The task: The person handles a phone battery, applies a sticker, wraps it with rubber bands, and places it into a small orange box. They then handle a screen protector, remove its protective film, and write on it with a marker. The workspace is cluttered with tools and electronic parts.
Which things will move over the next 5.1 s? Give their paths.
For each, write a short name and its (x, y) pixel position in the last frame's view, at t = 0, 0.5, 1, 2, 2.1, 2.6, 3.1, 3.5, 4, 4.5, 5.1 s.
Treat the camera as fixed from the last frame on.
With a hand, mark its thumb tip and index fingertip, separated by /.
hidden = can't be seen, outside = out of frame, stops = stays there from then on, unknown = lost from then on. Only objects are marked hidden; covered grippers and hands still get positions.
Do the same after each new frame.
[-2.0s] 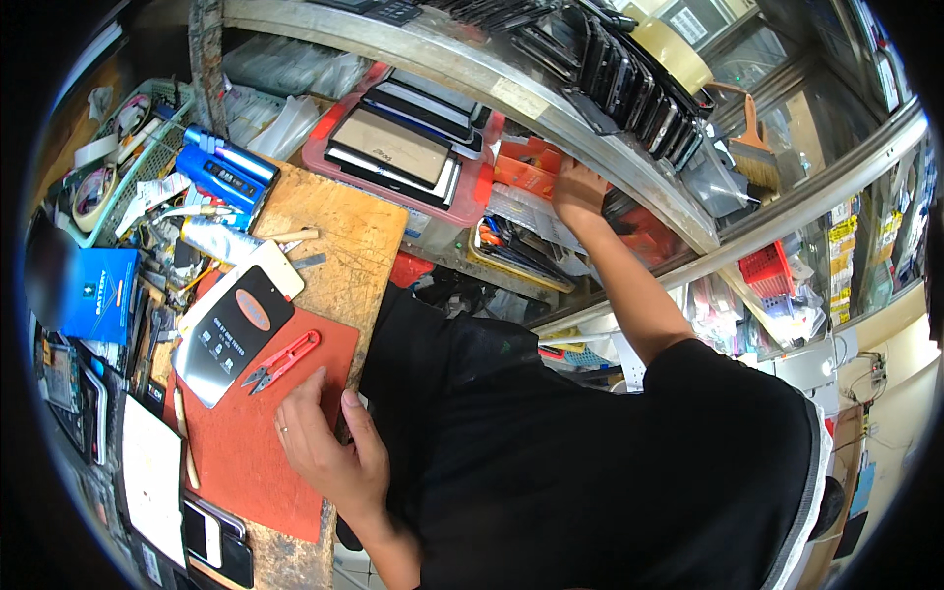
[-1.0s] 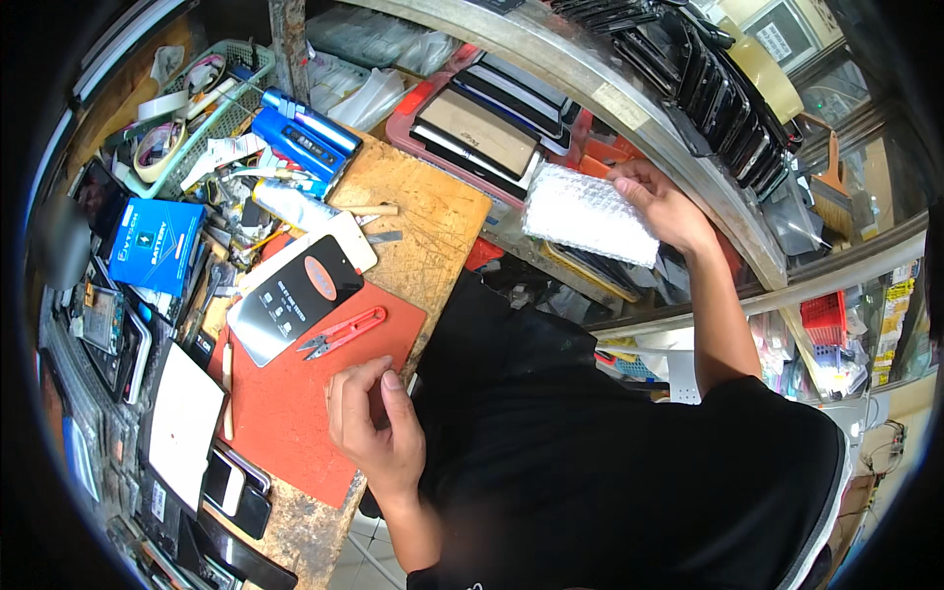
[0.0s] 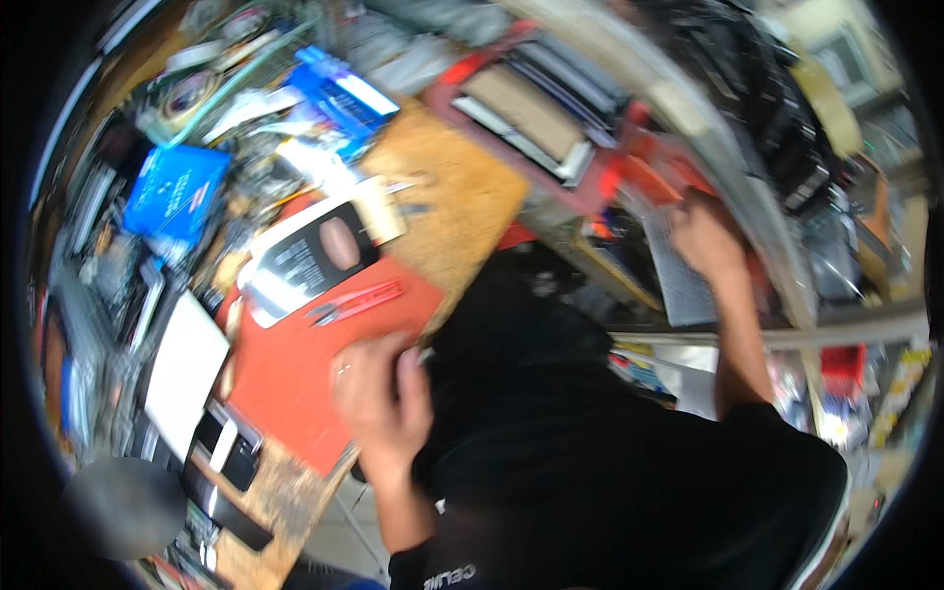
bubble wrap sleeve with handwriting: (679, 268) (312, 429) (276, 426) (305, 378) (308, 378) (317, 396) (303, 409) (307, 404) (297, 417) (318, 418) (316, 396)
phone screen panel with gold back: (310, 264) (305, 265) (308, 273) (337, 169) (350, 163) (310, 245) (304, 341) (317, 363) (301, 360) (332, 363) (287, 336)
phone screen panel with gold back: (369, 209) (369, 209) (369, 209) (369, 209) (369, 209) (369, 209) (369, 209) (329, 234) (319, 206) (311, 275) (284, 284)
left hand: (404, 353)/(401, 341) (314, 454)/(278, 440) (274, 458)/(231, 437) (353, 401)/(248, 373) (349, 401)/(245, 374) (358, 407)/(268, 375) (342, 422)/(252, 394) (334, 431)/(261, 394) (312, 426)/(275, 418) (374, 419)/(319, 411) (346, 387)/(242, 374)
right hand: (670, 220)/(676, 214) (349, 260)/(315, 206) (354, 267)/(304, 228) (331, 162)/(287, 150) (345, 127)/(287, 142) (277, 216)/(226, 238) (300, 332)/(258, 297) (387, 231)/(347, 164) (352, 184)/(344, 186) (339, 286)/(341, 279) (310, 342)/(296, 326)

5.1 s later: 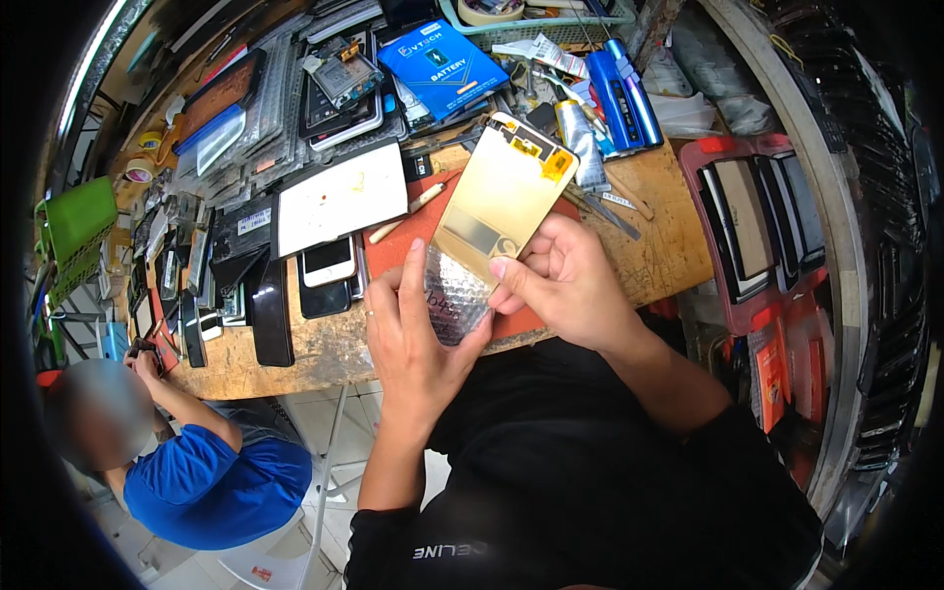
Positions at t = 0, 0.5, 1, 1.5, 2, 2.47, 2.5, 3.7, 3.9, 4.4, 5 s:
bubble wrap sleeve with handwriting: (447, 299) (445, 290) (400, 297) (426, 285) (428, 314) stops
phone screen panel with gold back: (463, 241) (451, 198) (411, 206) (462, 208) hidden hidden hidden hidden hidden hidden hidden
phone screen panel with gold back: (501, 204) (499, 216) (447, 227) (490, 255) (512, 260) stops
red thread snips: hidden hidden (528, 271) (586, 138) (588, 96) stops
left hand: (475, 313)/(415, 238) (473, 302)/(411, 234) (439, 301)/(387, 248) (448, 321)/(408, 241) (253, 289)/(220, 263) (71, 290)/(53, 286) (69, 281)/(52, 276) (321, 356)/(320, 341) (324, 362)/(321, 346) (352, 373)/(351, 361) (578, 374)/(598, 379)
right hand: (490, 260)/(485, 240) (478, 280)/(470, 272) (517, 272)/(528, 242) (585, 168)/(588, 136) (568, 232)/(560, 184) (606, 189)/(598, 176) (607, 190)/(600, 178) (765, 540)/(747, 479) (791, 432)/(757, 403) (840, 357)/(789, 363) unknown

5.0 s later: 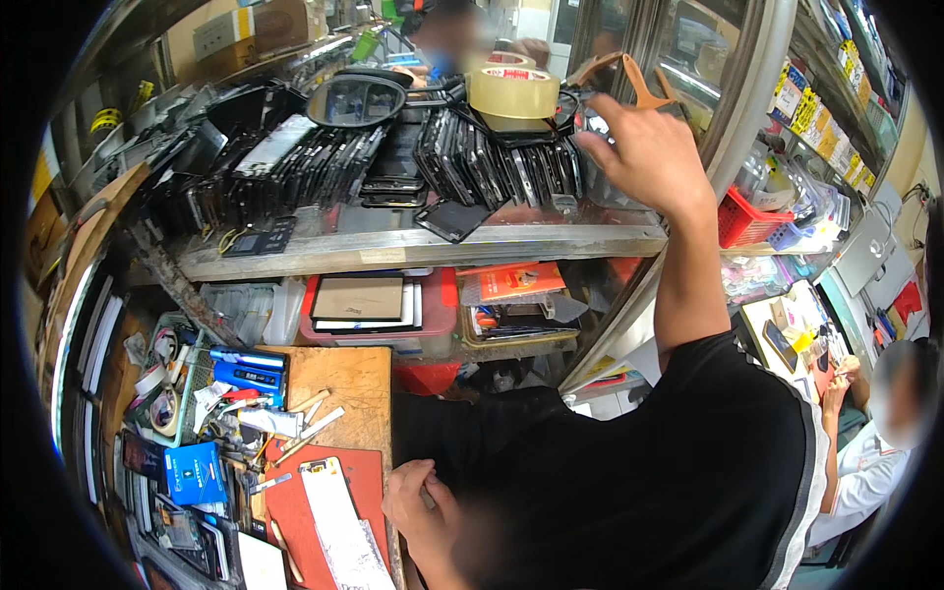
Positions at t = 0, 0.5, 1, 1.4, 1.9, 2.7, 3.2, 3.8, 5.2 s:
bubble wrap sleeve with handwriting: (354, 558) (354, 558) (354, 558) (354, 558) outside outside outside outside (306, 538)
phone screen panel with gold back: (333, 506) (333, 506) (333, 506) (333, 506) (324, 498) (326, 499) (327, 500) (329, 499) (290, 476)
black and silver marker pen: hidden (585, 117) (570, 61) (393, 486) (335, 477) (332, 476) (333, 468) (339, 464) (344, 428)
black marker cap: hidden hidden hidden (394, 527) (347, 533) (348, 535) (349, 536) (352, 534) (308, 540)
left hand: (433, 481)/(433, 469) (433, 491)/(436, 479) (433, 489)/(425, 478) (408, 516)/(407, 522) (364, 523)/(336, 528) unknown
right hand: (586, 132)/(590, 111) (591, 125)/(579, 107) (565, 87)/(568, 66) (374, 500)/(377, 498) (331, 495)/(326, 491) (325, 491)/(324, 485) (323, 485)/(321, 480) (330, 487)/(332, 483) (337, 446)/(336, 444)

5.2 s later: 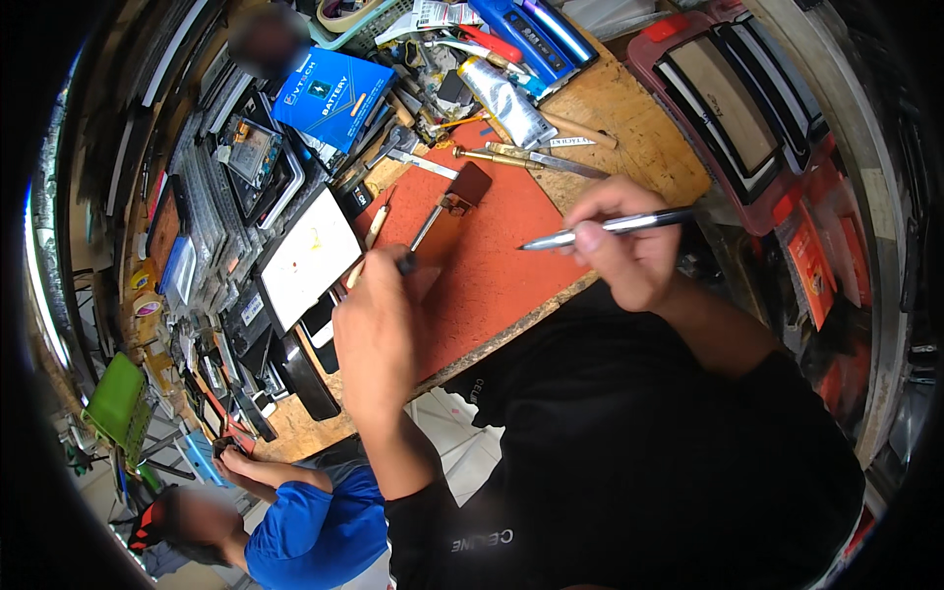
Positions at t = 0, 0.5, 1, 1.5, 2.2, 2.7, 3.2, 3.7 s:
bubble wrap sleeve with handwriting: (406, 268) (427, 300) (427, 307) (427, 308) (427, 308) (427, 308) (421, 312) (379, 342)
phone screen panel with gold back: (425, 232) (440, 255) (444, 254) (445, 254) (447, 254) (448, 253) (447, 258) (448, 266)
phone screen panel with gold back: (463, 193) (478, 204) stops
black and silver marker pen: (605, 229) (491, 269) (493, 271) (503, 270) (507, 280) (512, 276) (525, 259) (521, 306)
black marker cap: (404, 265) (409, 283) (414, 284) (414, 282) (416, 283) (416, 282) (414, 283) (465, 327)
left hand: (404, 281)/(396, 260) (452, 305)/(410, 274) (464, 307)/(418, 278) (463, 307)/(420, 276) (463, 306)/(421, 277) (463, 305)/(420, 276) (458, 298)/(419, 277) (474, 322)/(468, 310)
right hand: (573, 236)/(574, 231) (465, 284)/(468, 269) (469, 283)/(473, 270) (473, 277)/(475, 263) (481, 287)/(484, 278) (481, 283)/(487, 274) (488, 267)/(493, 258) (474, 337)/(491, 317)

